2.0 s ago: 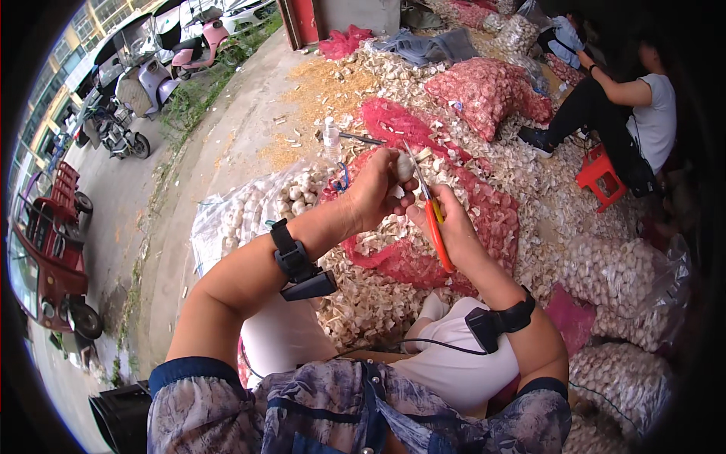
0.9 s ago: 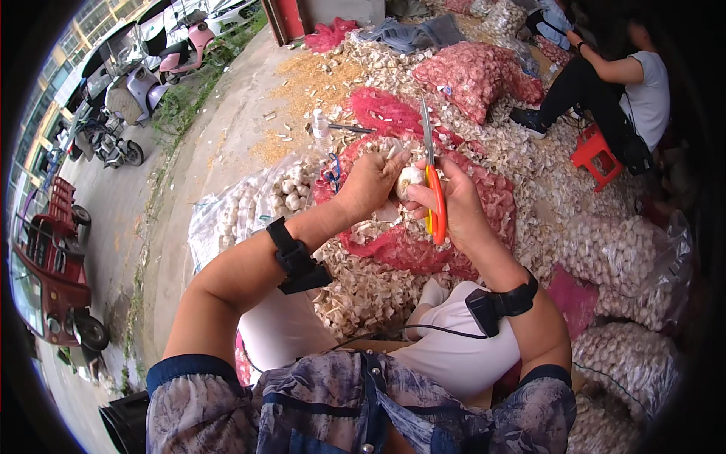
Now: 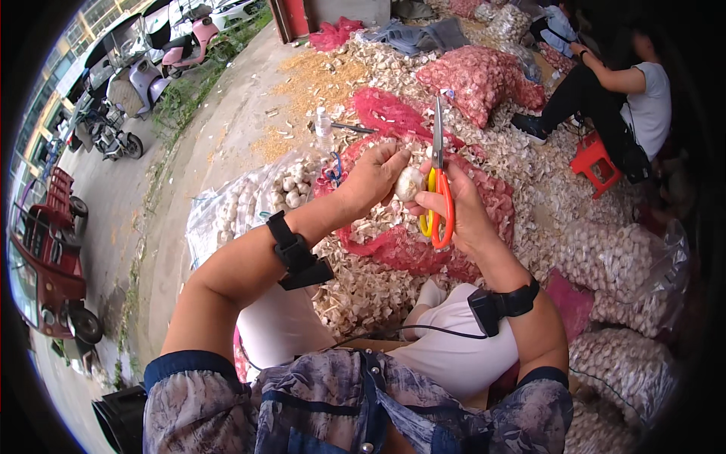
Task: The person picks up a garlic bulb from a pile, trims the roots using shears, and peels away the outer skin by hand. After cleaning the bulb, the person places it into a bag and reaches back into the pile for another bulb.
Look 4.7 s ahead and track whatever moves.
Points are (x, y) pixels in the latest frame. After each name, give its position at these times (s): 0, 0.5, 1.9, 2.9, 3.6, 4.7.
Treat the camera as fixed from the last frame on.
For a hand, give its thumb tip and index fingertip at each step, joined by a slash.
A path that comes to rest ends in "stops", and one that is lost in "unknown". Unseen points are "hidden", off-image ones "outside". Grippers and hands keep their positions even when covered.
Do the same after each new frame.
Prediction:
orange and yellow handled shears: (438, 182) (452, 182) (481, 181) (463, 186) (439, 194) (449, 186)
garlic bulb with brownish skin: hidden hidden hidden (377, 162) (377, 130) (397, 154)
left hand: (411, 156)/(407, 169) (433, 196)/(439, 174) (351, 168)/(352, 165) (376, 149)/(389, 158) (365, 110)/(393, 136) (410, 141)/(414, 155)
right hand: (421, 196)/(422, 171) (440, 178)/(439, 169) (472, 178)/(471, 172) (449, 186)/(450, 177) (422, 209)/(431, 189) (431, 180)/(429, 182)

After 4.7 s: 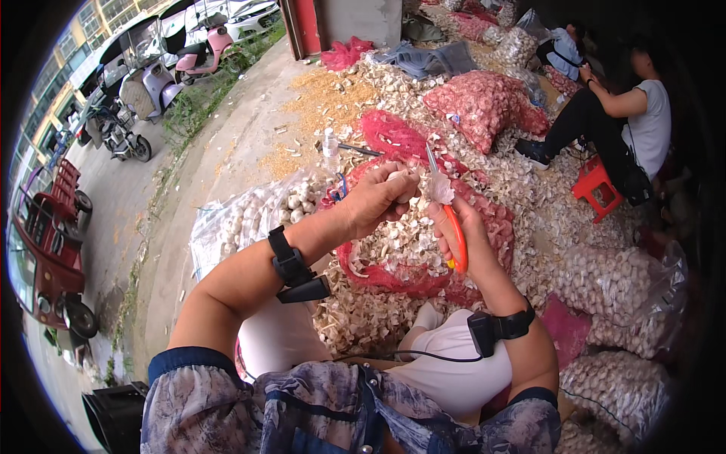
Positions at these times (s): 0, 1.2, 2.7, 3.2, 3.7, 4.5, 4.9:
orange and yellow handled shears: (448, 213) (463, 202) (468, 199) (463, 196) (470, 199) (463, 199) (458, 194)
garlic bulb with brownish skin: (399, 182) (430, 204) (430, 192) (428, 192) (446, 193) (438, 211) (434, 209)
left hand: (412, 169)/(416, 183) (421, 196)/(422, 191) (422, 186)/(417, 173) (418, 185)/(413, 180) (428, 205)/(425, 197) (426, 223)/(426, 204) (421, 220)/(421, 205)
right hand: (431, 208)/(429, 209) (440, 201)/(453, 186) (443, 195)/(459, 183) (437, 195)/(454, 181) (460, 179)/(454, 186) (450, 187)/(447, 181) (445, 187)/(443, 179)

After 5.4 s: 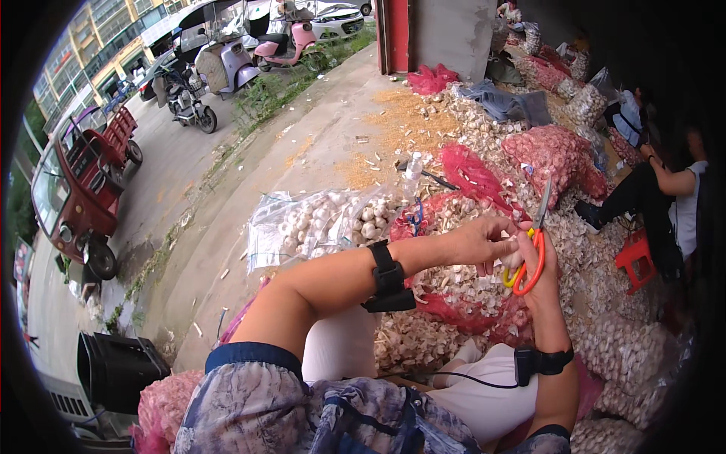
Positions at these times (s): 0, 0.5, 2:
left hand: (516, 244)/(512, 240) (506, 229)/(499, 232) (498, 232)/(494, 233)

